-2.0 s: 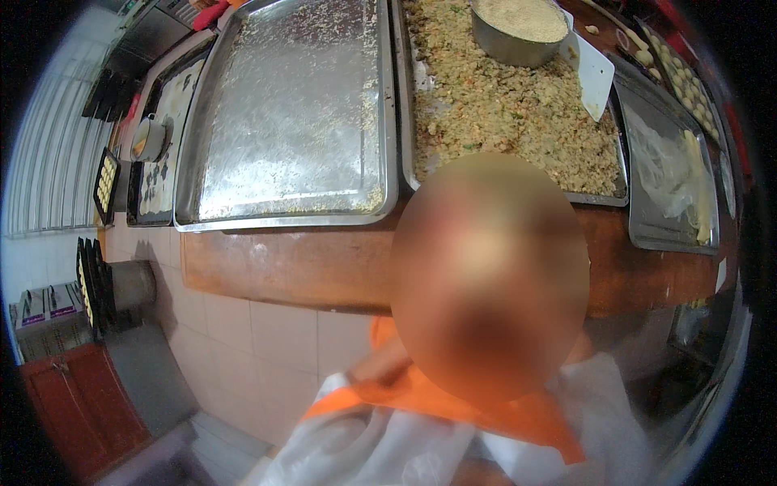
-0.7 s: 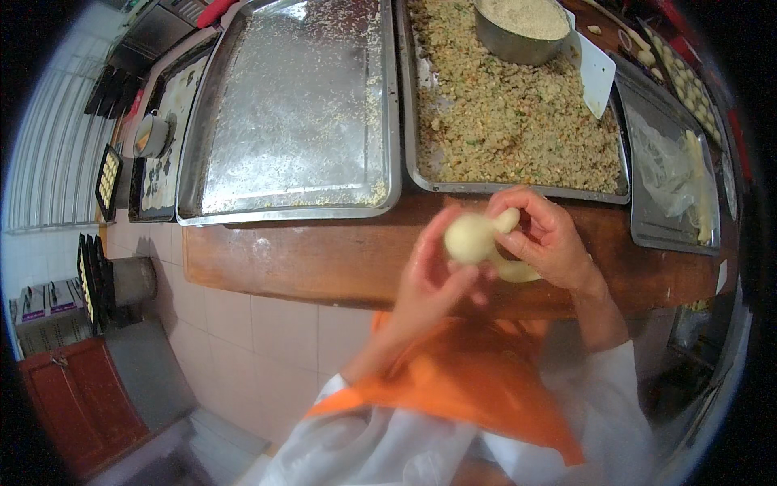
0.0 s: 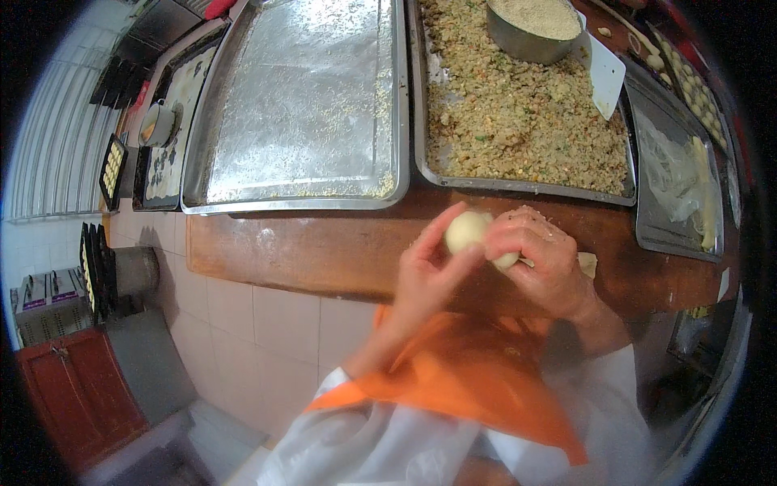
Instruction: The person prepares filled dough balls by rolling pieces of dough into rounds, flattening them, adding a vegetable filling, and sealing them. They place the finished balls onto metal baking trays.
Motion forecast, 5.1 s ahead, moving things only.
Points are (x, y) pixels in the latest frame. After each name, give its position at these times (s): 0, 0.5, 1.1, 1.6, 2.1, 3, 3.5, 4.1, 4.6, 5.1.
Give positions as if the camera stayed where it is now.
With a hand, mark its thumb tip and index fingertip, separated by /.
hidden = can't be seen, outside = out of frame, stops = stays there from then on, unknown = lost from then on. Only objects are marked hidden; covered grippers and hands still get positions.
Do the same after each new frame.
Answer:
filled dough ball: (469, 234) (427, 245) (343, 258) (344, 258) (350, 162) stops
filled dough ball: hidden hidden hidden hidden hidden hidden (476, 248) (508, 251) hidden hidden
long dough strip: (546, 264) (546, 264) (546, 264) (546, 264) (546, 264) (537, 267) (546, 264) (564, 264) (546, 262) (546, 262)
small dough scrap: (505, 258) (554, 262) (518, 231) (520, 234) (507, 237) hidden hidden hidden hidden hidden
left hand: (474, 246)/(461, 206) (429, 256)/(410, 216) (368, 285)/(342, 250) (346, 266)/(330, 243) (347, 159)/(338, 135) (485, 231)/(492, 213) (485, 257)/(483, 236) (521, 249)/(514, 231) (453, 251)/(459, 213) (491, 269)/(491, 214)
right hand: (498, 254)/(501, 247) (518, 262)/(530, 242) (506, 237)/(506, 221) (507, 242)/(508, 226) (498, 245)/(499, 221) (513, 272)/(522, 246) (493, 272)/(502, 237) (505, 269)/(504, 257) (528, 244)/(536, 205) (447, 118)/(438, 99)

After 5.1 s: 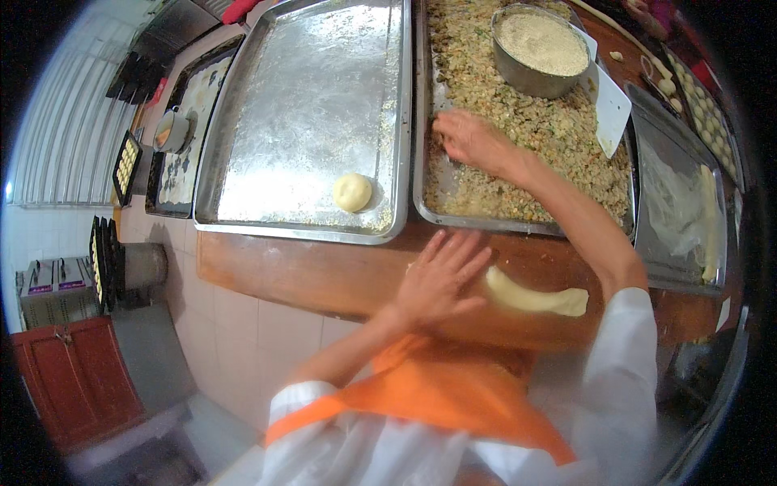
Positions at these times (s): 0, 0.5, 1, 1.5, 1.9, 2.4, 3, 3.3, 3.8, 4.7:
filled dough ball: hidden hidden hidden (446, 283) (453, 269) (466, 231) (459, 172) (501, 178) (494, 183) (494, 176)
left hand: (483, 300)/(485, 248) (486, 302)/(488, 253) (484, 297)/(487, 252) (433, 292)/(446, 261) (453, 274)/(474, 250) (453, 206)/(487, 196) (440, 147)/(455, 135) (489, 170)/(488, 142) (471, 147)/(499, 144) (460, 150)/(493, 141)
right hand: (449, 151)/(441, 130) (495, 186)/(489, 174) (465, 136)/(478, 151) (527, 184)/(526, 151) (507, 171)/(520, 162) (522, 118)/(523, 132) (520, 169)/(514, 131) (517, 192)/(506, 158) (506, 203)/(507, 172) (521, 195)/(523, 167)

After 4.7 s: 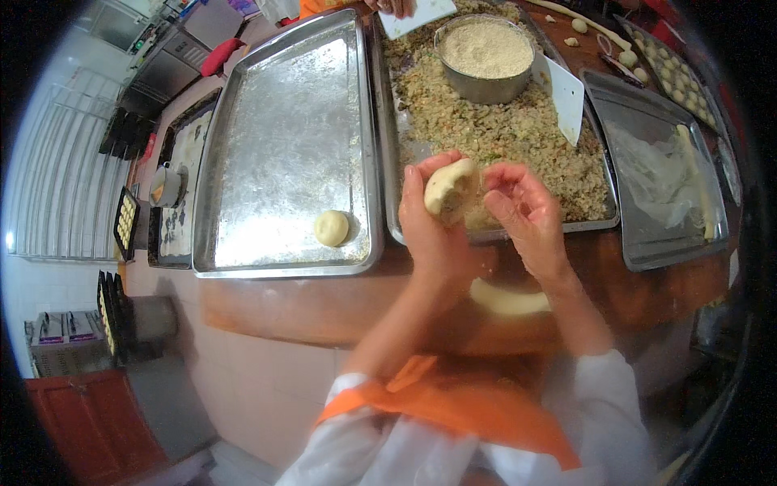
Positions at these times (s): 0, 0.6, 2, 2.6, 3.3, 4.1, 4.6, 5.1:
filled dough ball: (450, 190) (475, 207) (494, 263) (482, 268) (471, 277) (474, 282) (474, 286) (475, 289)
left hand: (412, 172)/(444, 157) (443, 183)/(467, 179) (460, 244)/(489, 221) (441, 248)/(492, 237) (468, 276)/(473, 260) (457, 281)/(476, 254) (460, 280)/(479, 257) (480, 301)/(467, 257)
right hand: (480, 202)/(479, 175) (462, 219)/(465, 172) (466, 296)/(468, 224) (471, 254)/(473, 239) (459, 272)/(465, 247) (454, 285)/(434, 250) (478, 254)/(445, 273) (485, 248)/(460, 279)

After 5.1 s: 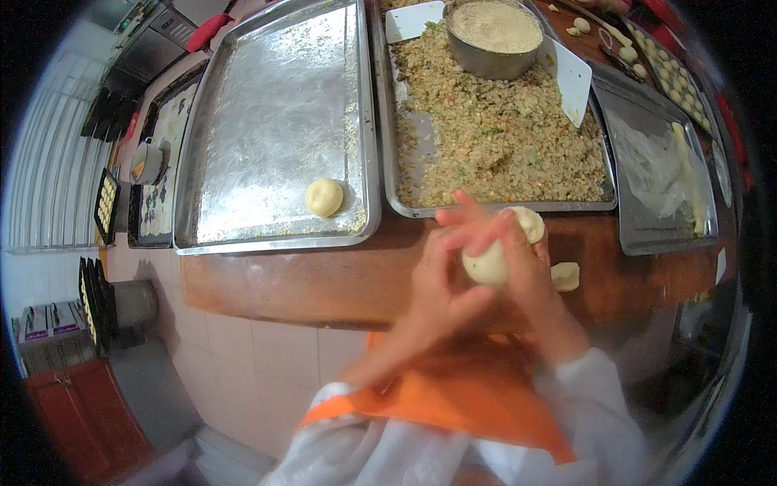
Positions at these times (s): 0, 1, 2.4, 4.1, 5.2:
filled dough ball: (487, 261) (479, 263) (447, 264) (410, 270) (340, 283)
small dough scrap: (526, 224) (506, 216) (477, 250) (541, 239) (509, 239)
left hand: (490, 275)/(475, 229) (482, 283)/(461, 245) (426, 254)/(433, 234) (413, 284)/(387, 241) (339, 293)/(321, 270)
right hand: (503, 216)/(473, 249) (493, 219)/(449, 228) (476, 264)/(466, 245) (530, 249)/(545, 244) (499, 248)/(506, 232)

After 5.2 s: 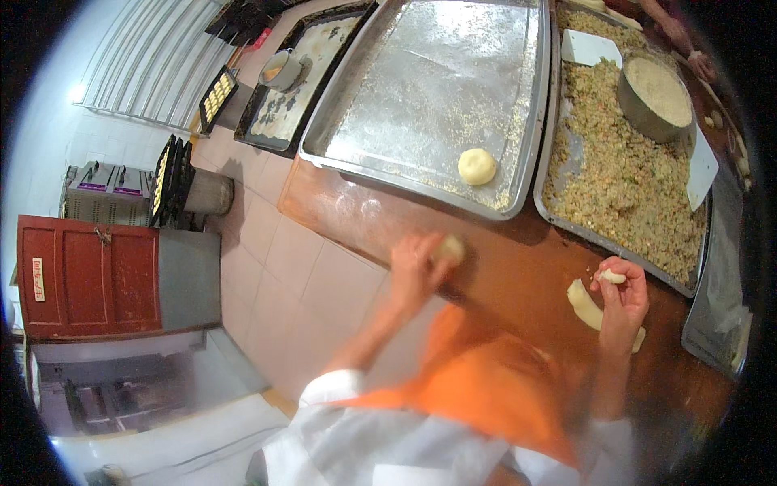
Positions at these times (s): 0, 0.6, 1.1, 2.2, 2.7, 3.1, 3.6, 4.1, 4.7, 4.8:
filled dough ball: (448, 252) (420, 156) stops
long dough strip: (595, 317) (595, 317) (595, 317) (628, 329) (623, 323) (618, 318) (612, 311) stops
small dough scrap: (612, 277) (601, 274) (571, 282) hidden hidden hidden hidden hidden hidden hidden
left hand: (444, 260)/(438, 232) (415, 145)/(403, 129) (566, 283)/(572, 260) (603, 304)/(605, 289) (607, 305)/(607, 293) (543, 277)/(559, 254) (548, 312)/(562, 264) (551, 312)/(562, 266) (525, 289)/(539, 260) (521, 289)/(531, 267)
right hand: (601, 280)/(612, 270) (593, 278)/(605, 263) (592, 291)/(590, 277) (599, 325)/(611, 308) (587, 318)/(591, 307) (602, 322)/(614, 302) (613, 239)/(596, 209) (593, 184)/(590, 169) (601, 184)/(597, 172) (597, 170)/(596, 159)

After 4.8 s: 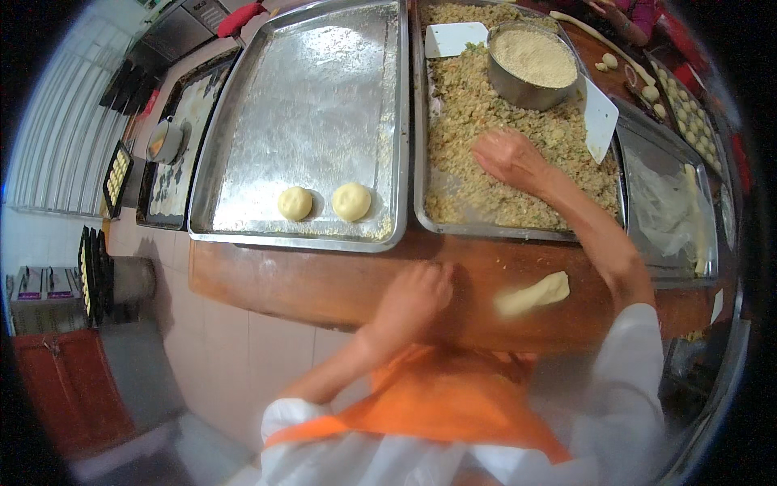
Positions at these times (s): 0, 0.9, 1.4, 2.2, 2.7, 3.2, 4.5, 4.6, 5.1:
round dough wrapper: hidden (457, 284) (461, 267) (464, 177) (502, 192) (493, 187) (505, 206) (512, 225) hidden
left hand: (435, 301)/(439, 276) (447, 264)/(473, 267) (447, 242)/(477, 240) (450, 154)/(458, 137) (488, 161)/(499, 156) (468, 147)/(499, 151) (484, 174)/(508, 177) (502, 180)/(520, 185) (511, 242)/(534, 225)
right hand: (482, 159)/(478, 149) (519, 175)/(519, 146) (521, 128)/(521, 132) (521, 179)/(516, 146) (516, 202)/(517, 175) (508, 206)/(512, 179) (497, 233)/(503, 165) (506, 255)/(511, 181) (509, 250)/(503, 221)

